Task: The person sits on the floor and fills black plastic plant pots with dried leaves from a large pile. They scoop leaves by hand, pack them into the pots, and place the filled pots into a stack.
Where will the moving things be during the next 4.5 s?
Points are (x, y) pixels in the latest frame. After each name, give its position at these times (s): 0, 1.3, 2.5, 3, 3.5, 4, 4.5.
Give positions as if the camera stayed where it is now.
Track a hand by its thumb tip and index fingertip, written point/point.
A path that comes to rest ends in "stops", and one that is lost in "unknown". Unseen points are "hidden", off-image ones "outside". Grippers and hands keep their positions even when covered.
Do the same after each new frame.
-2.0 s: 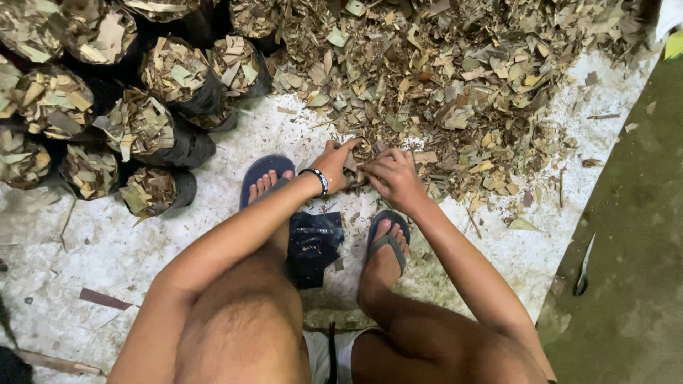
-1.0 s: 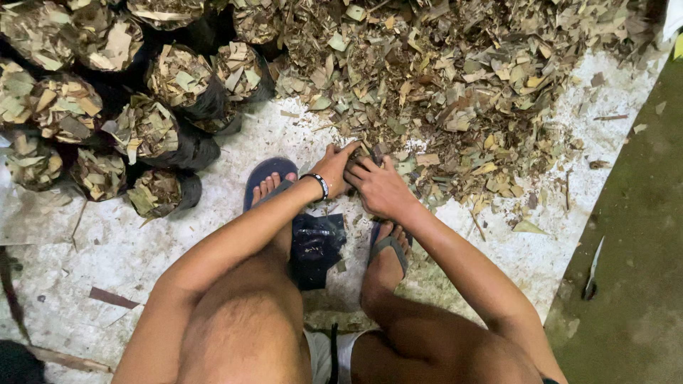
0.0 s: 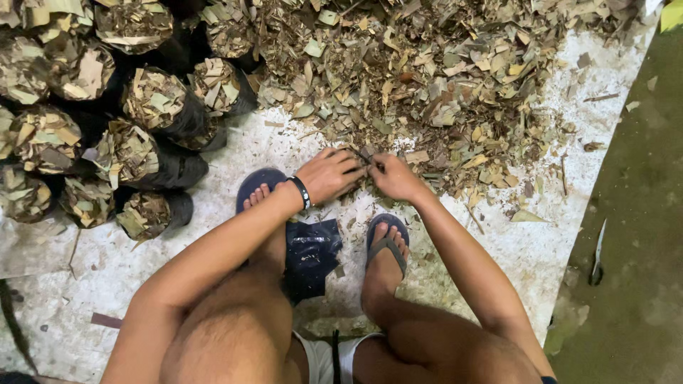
black plastic pot filled with dried leaves: (359, 171) (347, 174) (343, 178) (344, 183) stops
left hand: (353, 185)/(365, 170) (343, 164)/(341, 152) (335, 169)/(325, 153) (343, 178)/(334, 156) (345, 178)/(341, 158) (345, 185)/(337, 161) (346, 177)/(332, 161)
right hand: (371, 168)/(370, 160) (350, 163)/(352, 154) (349, 163)/(348, 154) (354, 167)/(361, 152) (358, 179)/(365, 166) (349, 184)/(356, 166) (346, 179)/(356, 158)

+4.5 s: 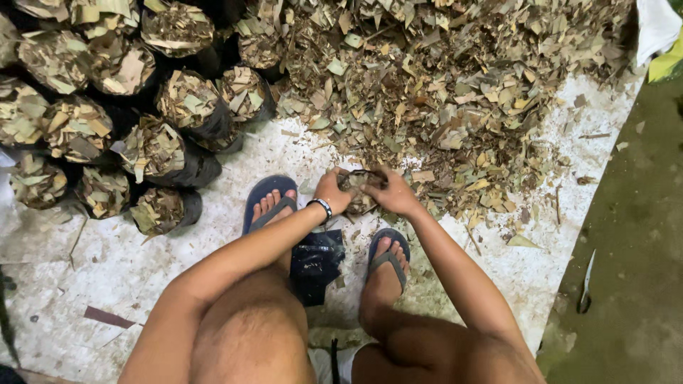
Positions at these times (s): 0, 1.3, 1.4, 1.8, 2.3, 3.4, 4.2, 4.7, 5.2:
left hand: (360, 186)/(348, 170) (371, 184)/(361, 173) (370, 184)/(363, 178) (368, 189)/(358, 178) (357, 187)/(346, 172) (348, 184)/(349, 169) (349, 199)/(357, 160) (354, 202)/(361, 181) (360, 205)/(358, 184)
right hand: (362, 187)/(371, 168) (380, 184)/(378, 177) (378, 188)/(376, 181) (373, 189)/(373, 190) (382, 188)/(384, 171) (405, 163)/(405, 152) (392, 193)/(383, 160) (388, 185)/(394, 159) (408, 176)/(409, 168)

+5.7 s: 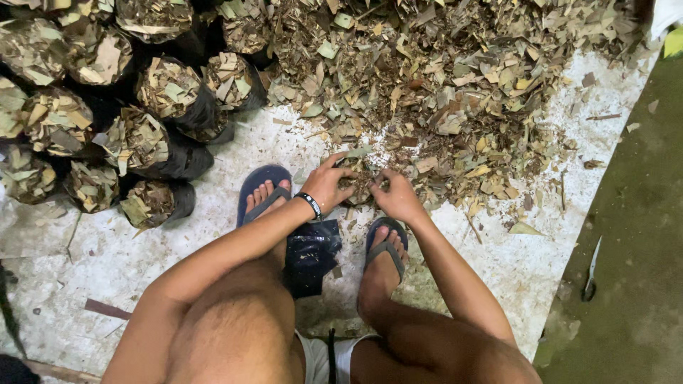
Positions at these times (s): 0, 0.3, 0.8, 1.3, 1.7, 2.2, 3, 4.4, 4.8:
left hand: (354, 191)/(356, 176) (347, 196)/(347, 184) (354, 197)/(368, 177) (354, 195)/(366, 184) (356, 197)/(357, 172) (353, 199)/(361, 177) (356, 202)/(367, 190) (345, 170)/(338, 174) (333, 185)/(321, 186)
right hand: (374, 189)/(378, 188) (371, 186)/(371, 182) (373, 183)/(375, 178) (377, 180)/(376, 170) (371, 171)/(371, 160) (375, 172)/(373, 165) (382, 187)/(381, 194) (366, 188)/(354, 172) (366, 189)/(360, 178)

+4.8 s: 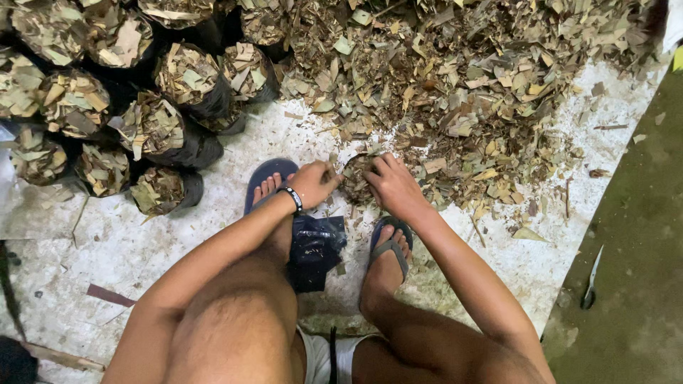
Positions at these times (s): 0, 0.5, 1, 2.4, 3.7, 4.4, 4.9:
black plastic pot filled with dried leaves: (361, 178) (363, 178) (364, 177) (373, 176) (325, 124) (87, 187) outside
left hand: (339, 180)/(327, 181) (342, 184)/(337, 179) (345, 184)/(339, 182) (374, 191)/(384, 177) (314, 182)/(263, 97) (130, 205)/(21, 199) (17, 157)/outside
right hand: (373, 185)/(367, 174) (374, 211)/(350, 186) (363, 213)/(351, 187) (389, 184)/(387, 181) (364, 112)/(357, 120) (208, 196)/(208, 195) (273, 171)/(270, 165)

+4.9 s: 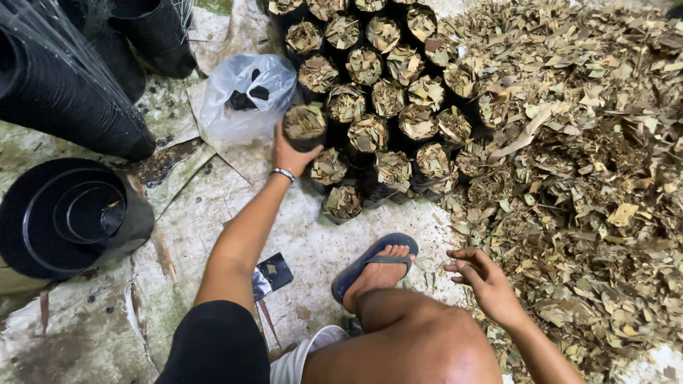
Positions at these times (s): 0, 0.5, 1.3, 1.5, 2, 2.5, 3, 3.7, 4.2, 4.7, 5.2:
black plastic pot filled with dried leaves: (305, 127) (317, 129) (320, 131) (317, 130) (299, 116) (306, 163) (283, 203) (294, 213) stops
black plastic pot filled with dried leaves: (297, 137) (297, 137) (297, 137) (297, 137) (297, 137) (297, 137) (297, 137) (297, 137) (304, 133) (310, 141) (305, 134)
left hand: (321, 146)/(283, 114) (328, 155)/(295, 112) (334, 153)/(298, 118) (330, 154)/(293, 113) (314, 140)/(281, 104) (318, 189)/(283, 152) (301, 222)/(266, 194) (265, 163)/(253, 144) (310, 158)/(292, 126) (299, 162)/(296, 123) (303, 160)/(288, 117)
right hand: (461, 262)/(453, 257) (452, 264)/(446, 259) (450, 265)/(443, 259) (450, 265)/(443, 260) (453, 266)/(446, 260) (449, 268)/(443, 260) (454, 269)/(448, 260) (474, 283)/(467, 275) (487, 295)/(479, 285) (478, 290)/(470, 284) (478, 287)/(470, 280)

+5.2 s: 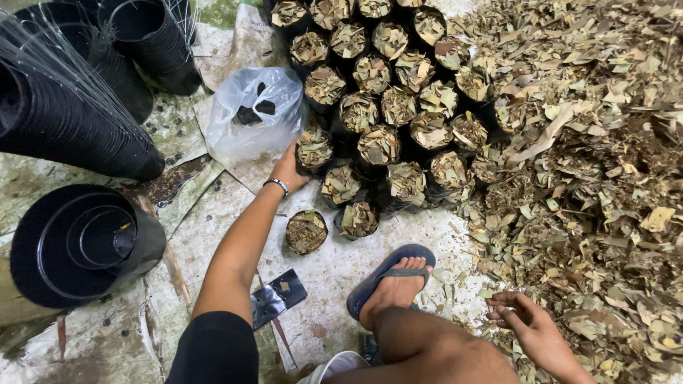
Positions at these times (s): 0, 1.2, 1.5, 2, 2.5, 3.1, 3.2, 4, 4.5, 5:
black plastic pot filled with dried leaves: (305, 233) (305, 233) (303, 229) (271, 168) (277, 164) (292, 182) (293, 184) (303, 182) stops
flat black plastic bags: hidden hidden hidden hidden hidden hidden hidden (413, 329) (409, 333) (421, 354)
left hand: (313, 178)/(296, 135) (287, 263)/(279, 212) (313, 252)/(289, 208) (288, 185)/(251, 162) (295, 181)/(258, 154) (306, 201)/(274, 174) (302, 208)/(275, 173) (352, 248)/(312, 210) (355, 246)/(317, 212) (424, 262)/(431, 234)
right hand: (503, 308)/(494, 301) (499, 312)/(491, 303) (498, 309)/(491, 302) (503, 307)/(493, 301) (500, 307)/(491, 300) (500, 312)/(493, 304) (498, 320)/(491, 310) (393, 375)/(382, 347) (413, 369)/(403, 352) (431, 354)/(434, 345)

